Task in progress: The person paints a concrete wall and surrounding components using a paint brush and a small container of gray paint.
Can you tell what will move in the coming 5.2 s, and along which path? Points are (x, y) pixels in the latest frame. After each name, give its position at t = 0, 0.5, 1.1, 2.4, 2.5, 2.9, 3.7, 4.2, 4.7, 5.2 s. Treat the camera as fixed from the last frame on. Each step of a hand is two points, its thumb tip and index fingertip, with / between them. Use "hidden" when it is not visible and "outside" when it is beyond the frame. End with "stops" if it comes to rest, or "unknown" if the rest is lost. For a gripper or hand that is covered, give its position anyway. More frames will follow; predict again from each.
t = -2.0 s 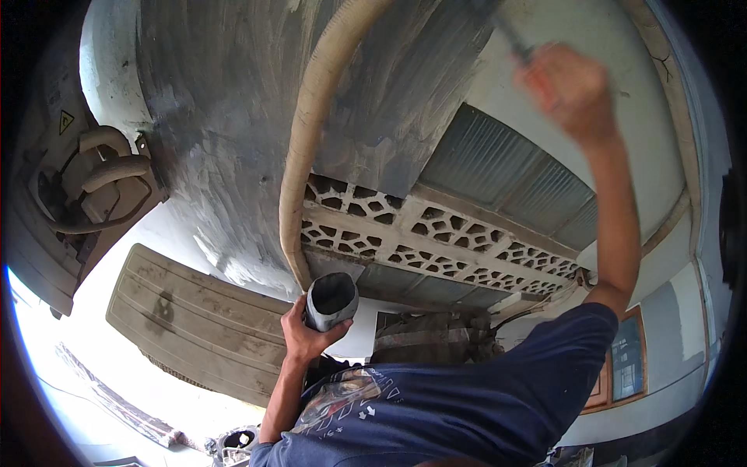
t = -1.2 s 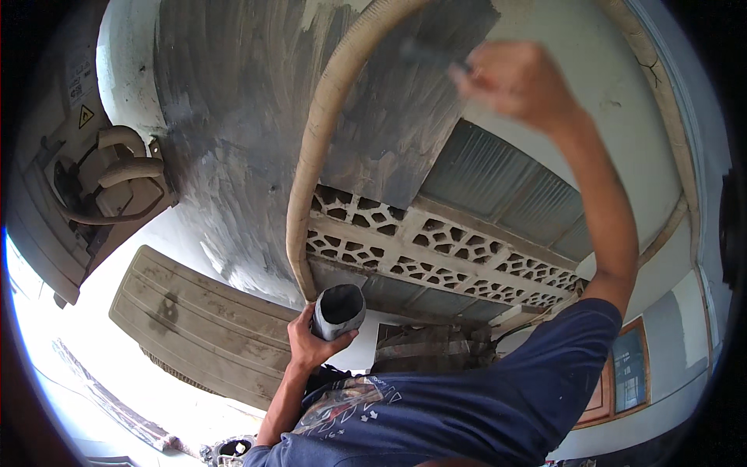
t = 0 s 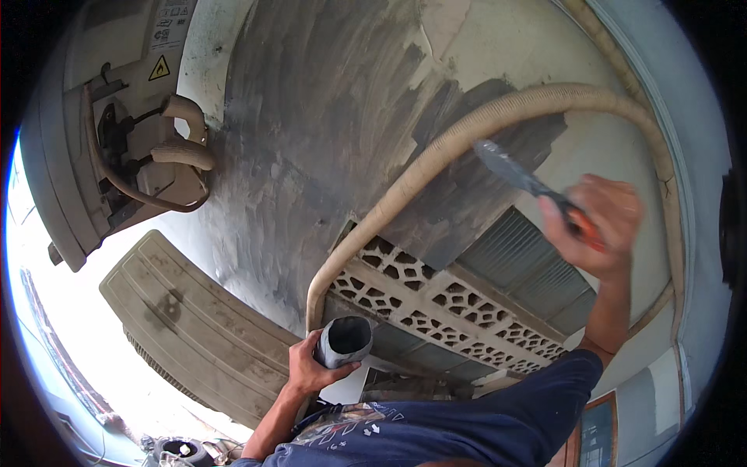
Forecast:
small gray paint container: (344, 342) (347, 307) (352, 297) stops
paint brush with orange and black handle: (537, 190) (436, 99) (485, 10) (482, 38) outside (458, 4) outside outside outside outside
left hand: (356, 363)/(332, 331) (351, 335)/(329, 291) (355, 325)/(332, 278) (358, 328)/(334, 282) stops
right hand: (547, 200)/(566, 206) (440, 98)/(468, 96) (483, 17)/(506, 17) (489, 38)/(516, 42) (496, 3)/(525, 9) (461, 7)/(490, 14) outside outside outside outside

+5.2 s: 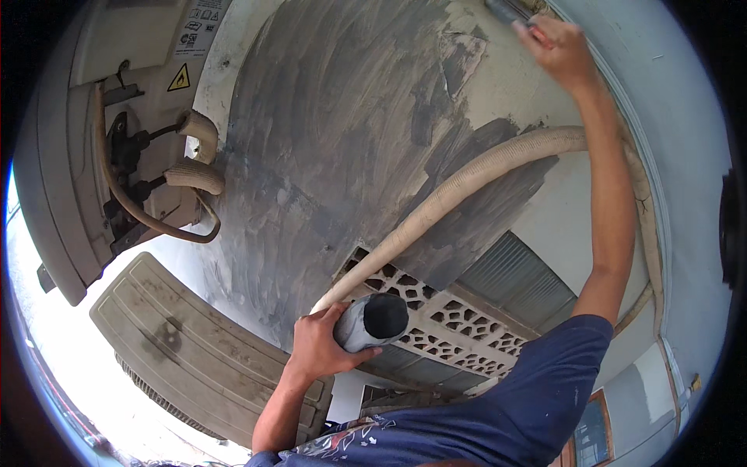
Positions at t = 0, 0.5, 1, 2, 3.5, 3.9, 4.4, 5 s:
small gray paint container: (371, 322) (370, 322) (368, 321) (361, 318) (238, 386) (248, 391) (233, 406) (229, 401)
paint brush with orange and black handle: (517, 19) (527, 31) (530, 78) (488, 51) (324, 346) (314, 352) (279, 364) (287, 372)
left hand: (377, 349)/(350, 308) (374, 350)/(346, 305) (371, 349)/(342, 303) (364, 346)/(338, 305) (258, 390)/(218, 383) (261, 395)/(226, 388) (260, 399)/(218, 393) (257, 398)/(216, 392)
right hand: (512, 30)/(533, 37) (523, 39)/(541, 44) (531, 80)/(548, 84) (497, 41)/(517, 48) (320, 353)/(322, 333) (329, 332)/(332, 350) (304, 348)/(312, 365) (305, 356)/(315, 373)

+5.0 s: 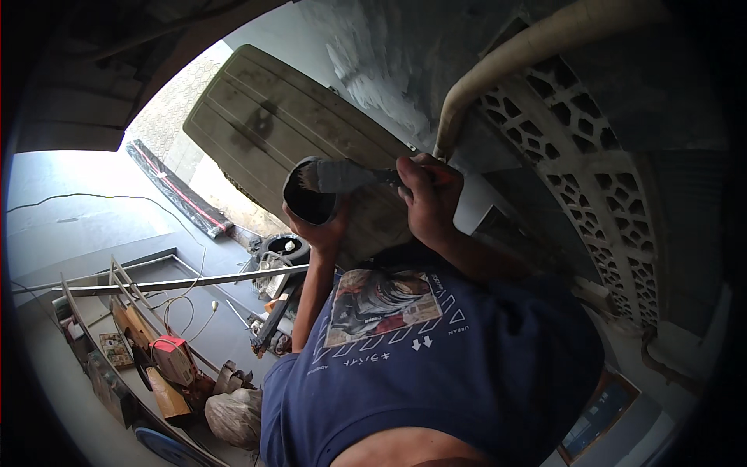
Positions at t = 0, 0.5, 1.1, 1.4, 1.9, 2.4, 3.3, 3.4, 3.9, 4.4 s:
small gray paint container: (310, 194) (310, 193) (310, 194) (310, 195) (329, 186) (342, 174) (335, 183) (335, 183) (342, 188) (501, 188)
paint brush with orange and black handle: (364, 176) (367, 182) (367, 178) (368, 176) (372, 178) (333, 179) (339, 183) (339, 183) (360, 192) (555, 227)
left hand: (347, 193)/(298, 183) (345, 194)/(299, 184) (344, 194)/(299, 184) (346, 197)/(299, 186) (355, 190)/(305, 179) (358, 189)/(309, 174) (357, 193)/(313, 180) (356, 191)/(309, 179) (374, 200)/(332, 173) (507, 228)/(506, 168)
right hand: (396, 159)/(406, 186) (400, 166)/(405, 193) (398, 161)/(403, 189) (397, 162)/(403, 187) (396, 163)/(412, 173) (336, 188)/(326, 177) (333, 199)/(347, 173) (333, 199)/(343, 172) (348, 205)/(364, 180) (535, 244)/(549, 230)

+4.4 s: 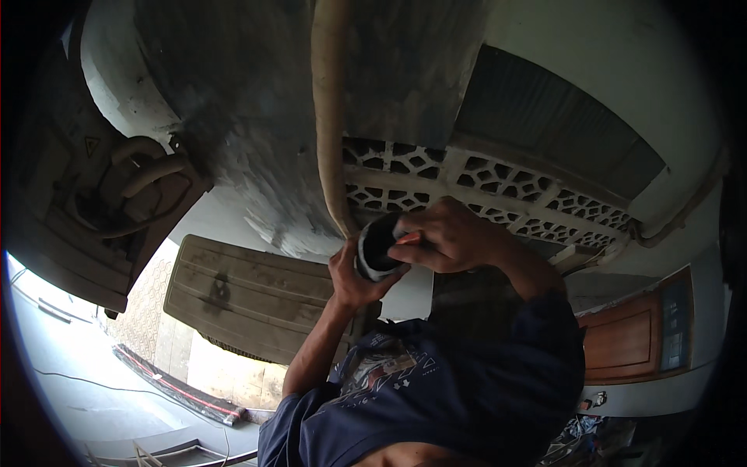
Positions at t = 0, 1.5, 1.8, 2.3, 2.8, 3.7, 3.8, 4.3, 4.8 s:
small gray paint container: (379, 246) (431, 175) (437, 173) (467, 121) (405, 199) (380, 249) (380, 250) (370, 263) (370, 266)
paint brush with orange and black handle: (405, 238) (502, 158) (506, 156) outside (553, 0) (497, 81) (516, 25) (442, 181) (475, 79)
left hand: (403, 268)/(373, 232) (444, 208)/(412, 156) (447, 207)/(419, 158) (489, 148)/(447, 108) (423, 228)/(395, 187) (397, 275)/(366, 246) (398, 276)/(367, 246) (389, 287)/(359, 258) (389, 288)/(358, 259)
right hand: (397, 258)/(406, 243) (520, 164)/(535, 119) (525, 158)/(535, 151) outside/(576, 6) (553, 10)/(567, 11) (504, 98)/(513, 87) (530, 38)/(537, 27) (461, 199)/(453, 190) (493, 102)/(493, 92)

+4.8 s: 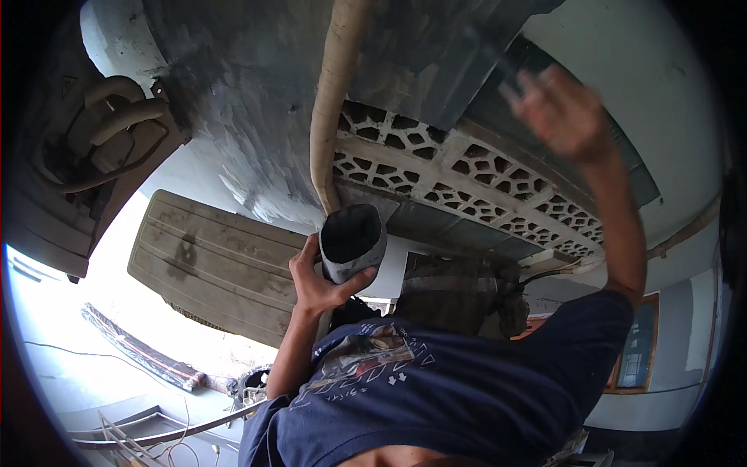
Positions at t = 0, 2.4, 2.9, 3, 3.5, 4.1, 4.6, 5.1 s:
small gray paint container: (353, 243) (322, 245) (329, 248) (331, 249) (337, 248) (357, 248) (369, 253) (364, 250)
paint brush with orange and black handle: (505, 67) hidden (469, 121) (474, 117) (501, 97) (594, 7) (585, 35) (526, 79)
left hand: (370, 269)/(340, 234) (343, 270)/(311, 234) (351, 274)/(322, 237) (353, 275)/(323, 237) (356, 273)/(327, 236) (374, 273)/(347, 240) (383, 279)/(357, 247) (379, 275)/(352, 244)

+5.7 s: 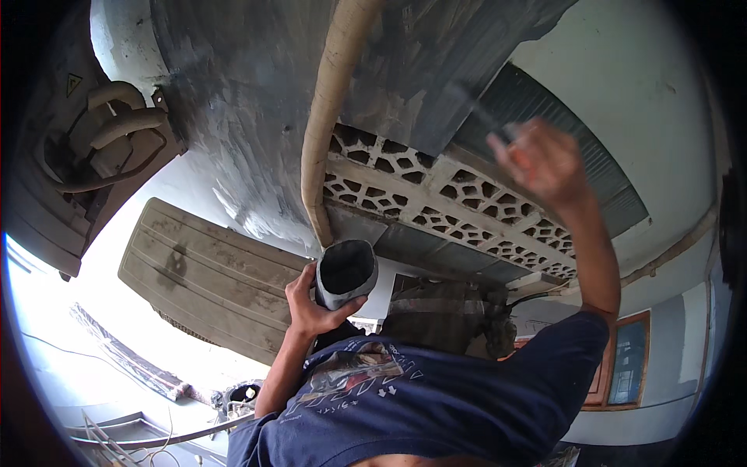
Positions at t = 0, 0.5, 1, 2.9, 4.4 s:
small gray paint container: (347, 273) (340, 274) (327, 272) (331, 274) (344, 272)
paint brush with orange and black handle: (488, 120) (434, 153) (411, 143) (424, 164) (505, 90)
left hand: (360, 297)/(334, 263) (354, 297)/(326, 261) (343, 295)/(312, 261) (347, 297)/(319, 265) (359, 296)/(332, 259)
right hand: (497, 143)/(510, 137) (445, 177)/(453, 171) (420, 163)/(424, 156) (443, 179)/(453, 170) (522, 111)/(538, 109)

